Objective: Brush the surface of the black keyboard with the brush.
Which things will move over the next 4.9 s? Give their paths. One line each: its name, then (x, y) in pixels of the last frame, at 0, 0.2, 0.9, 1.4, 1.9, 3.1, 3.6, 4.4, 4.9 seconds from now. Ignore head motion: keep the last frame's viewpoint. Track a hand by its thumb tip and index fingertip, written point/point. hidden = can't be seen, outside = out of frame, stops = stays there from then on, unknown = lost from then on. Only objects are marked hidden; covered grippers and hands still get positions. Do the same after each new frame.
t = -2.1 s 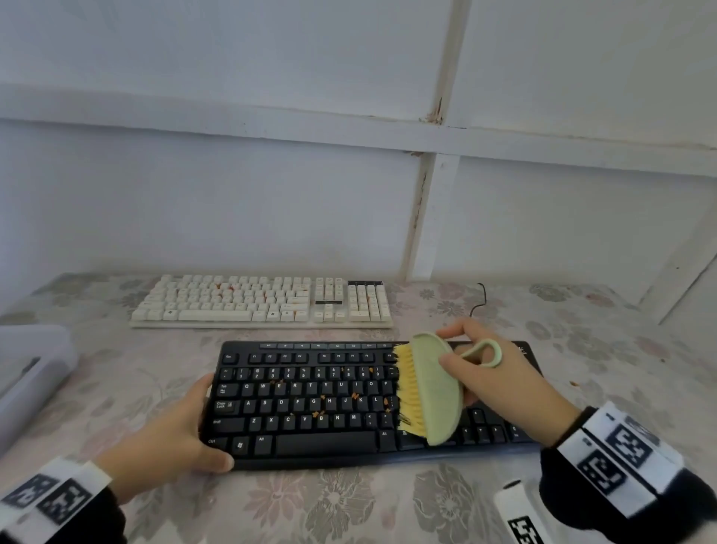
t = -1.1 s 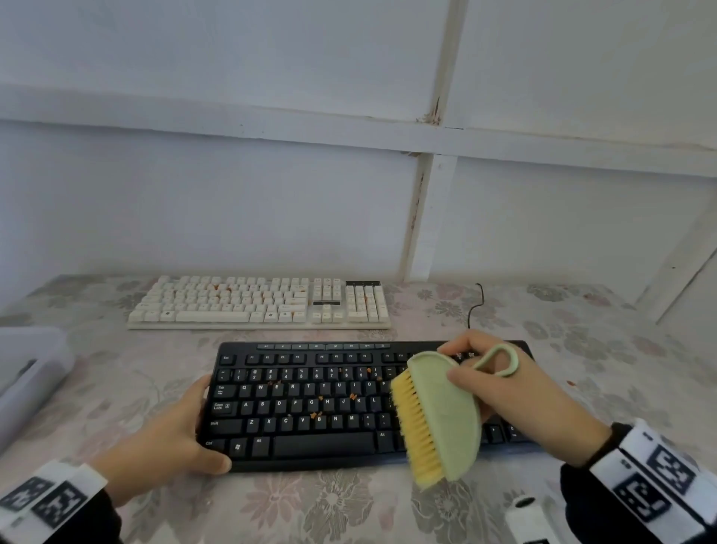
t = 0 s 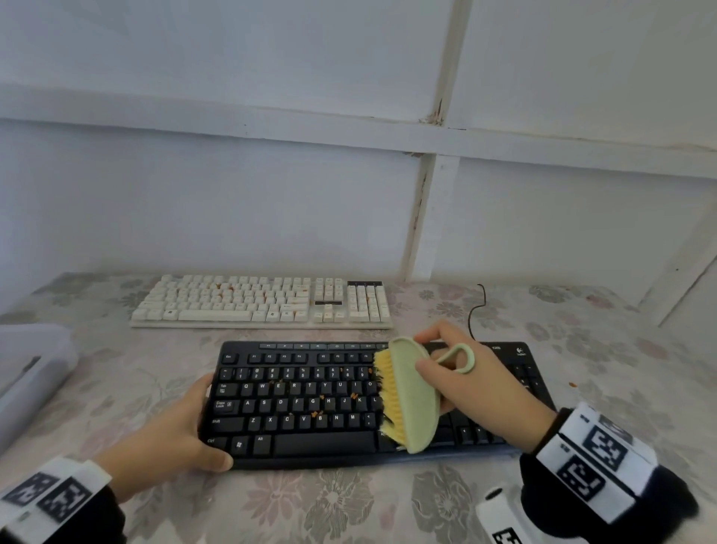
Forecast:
green hand brush with yellow bristles: (412, 394) (422, 406) (425, 386) (424, 411) (399, 395) (392, 386) (393, 356) (378, 374) (385, 393)
right hand: (416, 359)/(409, 350) (423, 361)/(412, 351) (432, 350)/(426, 336) (427, 369)/(418, 358) (407, 367)/(399, 353) (401, 358)/(397, 344) (409, 330)/(405, 314) (391, 344)/(385, 330) (395, 355)/(386, 343)

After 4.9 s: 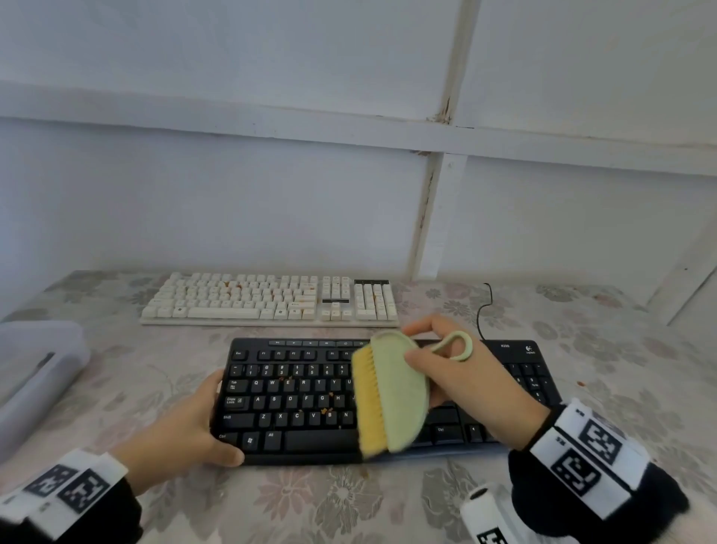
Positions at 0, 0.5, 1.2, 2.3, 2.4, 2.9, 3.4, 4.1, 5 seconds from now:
green hand brush with yellow bristles: (395, 390) (384, 430) (373, 421) (370, 383) (368, 399) (357, 362) (362, 356) (360, 380) (333, 377)
right hand: (406, 353)/(396, 340) (389, 387)/(379, 374) (381, 380)/(372, 368) (381, 351)/(376, 337) (377, 366)/(371, 355) (369, 330)/(364, 319) (375, 325)/(370, 313) (368, 339)/(362, 328) (341, 345)/(338, 333)

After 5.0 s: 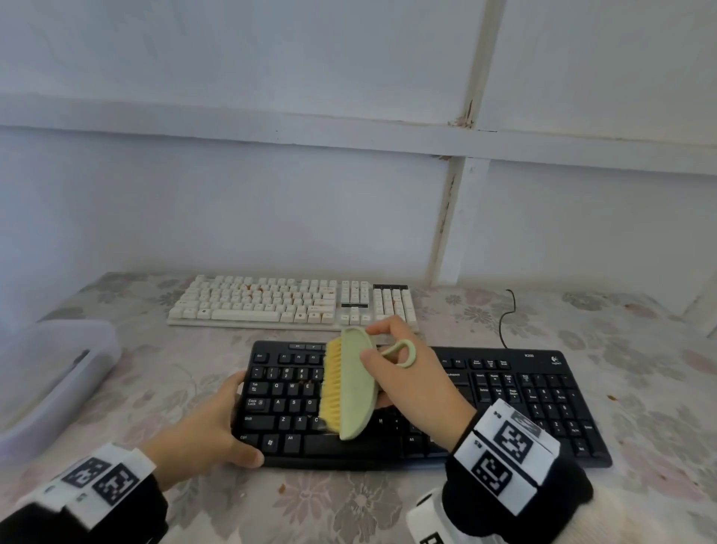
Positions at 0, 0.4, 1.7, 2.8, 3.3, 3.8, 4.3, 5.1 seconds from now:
green hand brush with yellow bristles: (353, 382) (352, 409) (342, 411) (326, 404) (337, 369) (338, 397) (309, 423) (313, 424)
right hand: (361, 351)/(358, 338) (360, 368)/(353, 356) (349, 363)/(342, 351) (337, 371)/(332, 355) (349, 341)/(345, 325) (347, 352)/(342, 343) (312, 378)/(306, 372) (316, 366)/(312, 361)

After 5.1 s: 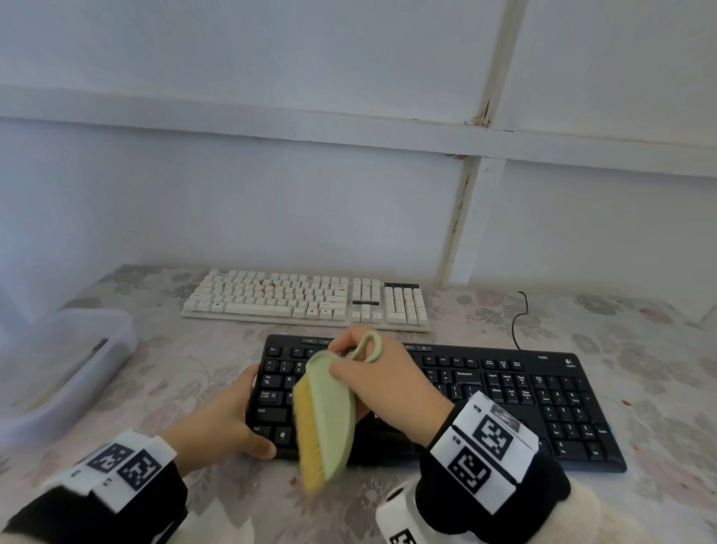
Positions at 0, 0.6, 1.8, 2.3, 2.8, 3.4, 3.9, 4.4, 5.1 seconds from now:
green hand brush with yellow bristles: (327, 417) (316, 392) (305, 423) (328, 396) (360, 337) (312, 333) (348, 329) (366, 337) (437, 339)
right hand: (331, 360)/(327, 355) (324, 347)/(320, 337) (308, 370)/(302, 361) (321, 358)/(325, 357) (367, 318)/(372, 335) (315, 315)/(313, 323) (350, 306)/(352, 323) (376, 318)/(374, 323) (443, 321)/(437, 311)

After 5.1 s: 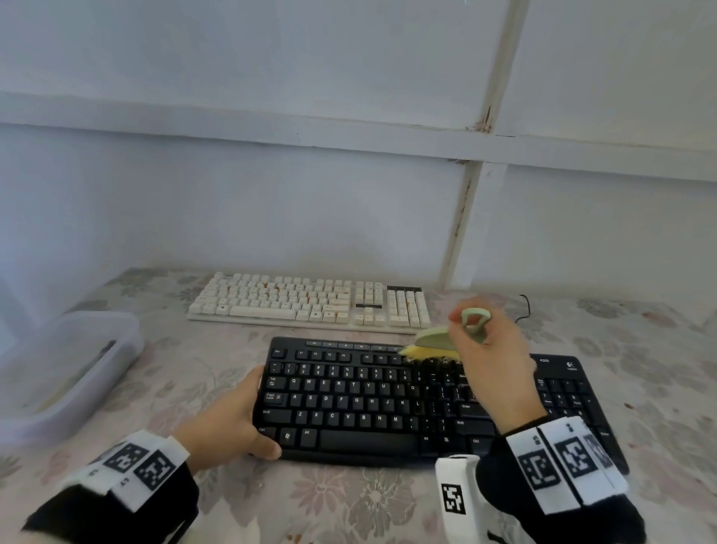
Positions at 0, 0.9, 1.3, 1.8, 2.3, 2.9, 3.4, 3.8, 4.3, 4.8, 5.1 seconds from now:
green hand brush with yellow bristles: (439, 341) (299, 347) (350, 348) (384, 352) (454, 350) (498, 350) (534, 354) (557, 362) (280, 364) (302, 364) (319, 364)
right hand: (446, 324)/(440, 313) (303, 330)/(305, 339) (357, 327)/(353, 338) (397, 337)/(395, 340) (464, 331)/(463, 331) (512, 334)/(512, 334) (557, 338)/(555, 341) (572, 343)/(571, 342) (278, 346)/(278, 349) (309, 346)/(311, 356) (326, 347)/(328, 352)

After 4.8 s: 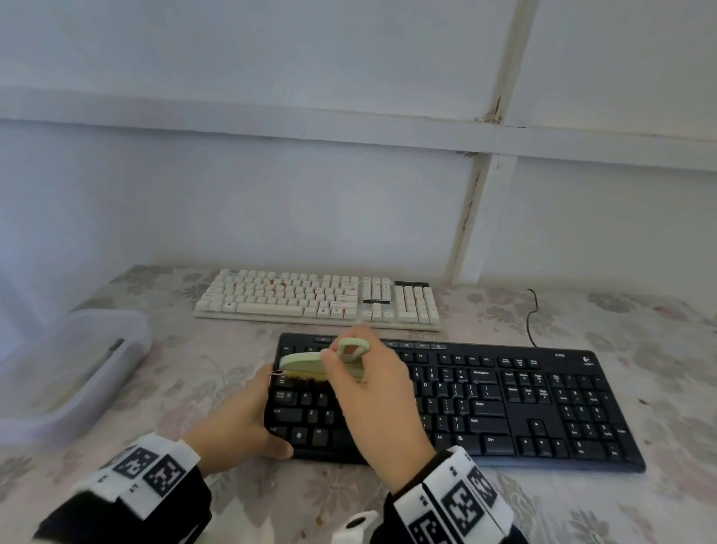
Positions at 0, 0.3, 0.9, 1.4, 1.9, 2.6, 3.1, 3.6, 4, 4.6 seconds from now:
green hand brush with yellow bristles: (316, 363) (333, 363) (392, 363) (437, 375) (444, 369) (493, 366) (552, 372) (593, 373) (630, 363) (316, 382)
right hand: (322, 345)/(324, 355) (339, 346)/(342, 351) (407, 353)/(413, 360) (447, 360)/(450, 363) (467, 359)/(471, 365) (513, 348)/(515, 351) (578, 355)/(580, 358) (625, 356)/(630, 354) (654, 351)/(664, 353) (319, 371)/(326, 375)

